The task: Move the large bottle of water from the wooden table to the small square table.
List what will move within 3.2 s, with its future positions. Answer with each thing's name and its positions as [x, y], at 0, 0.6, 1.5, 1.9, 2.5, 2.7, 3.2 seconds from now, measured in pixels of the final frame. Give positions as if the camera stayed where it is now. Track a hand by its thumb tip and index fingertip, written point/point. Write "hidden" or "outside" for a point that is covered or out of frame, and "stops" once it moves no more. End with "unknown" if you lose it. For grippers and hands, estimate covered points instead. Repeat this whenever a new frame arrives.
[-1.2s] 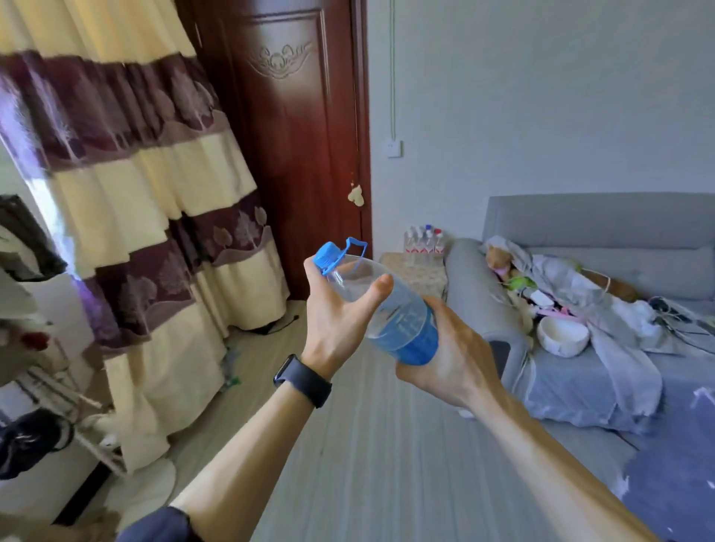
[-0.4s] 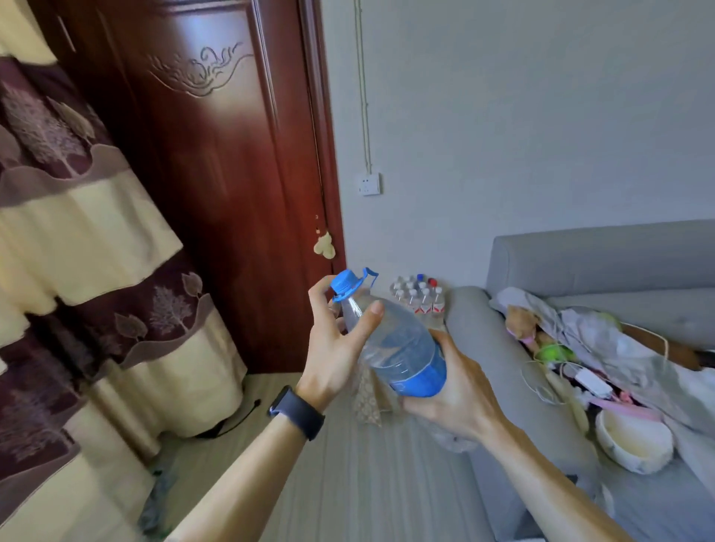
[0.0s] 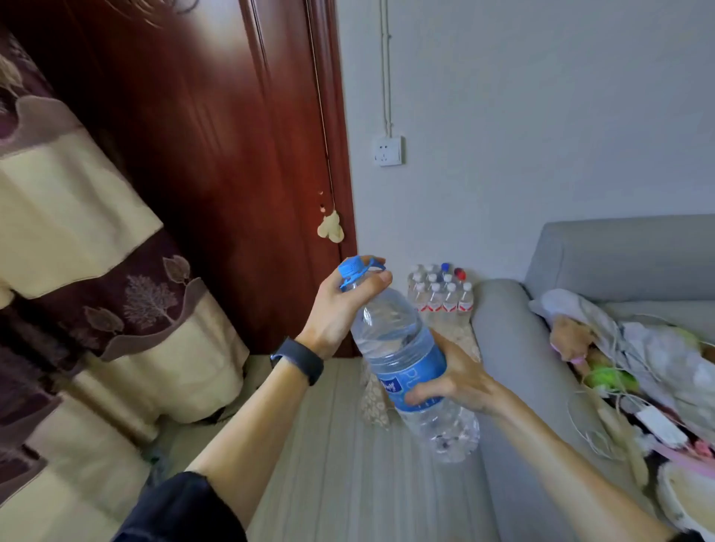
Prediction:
large clear water bottle with blue cap and label: [410, 363] [390, 274] [393, 253] [394, 262] stops
left hand: [387, 277]/[384, 268] [377, 233]/[375, 233] [393, 243]/[381, 239] [399, 255]/[386, 253] [403, 269]/[391, 259] stops
right hand: [403, 395]/[395, 341] [395, 286]/[381, 282] [413, 269]/[418, 268] [417, 282]/[423, 273] [417, 282]/[423, 280] stops

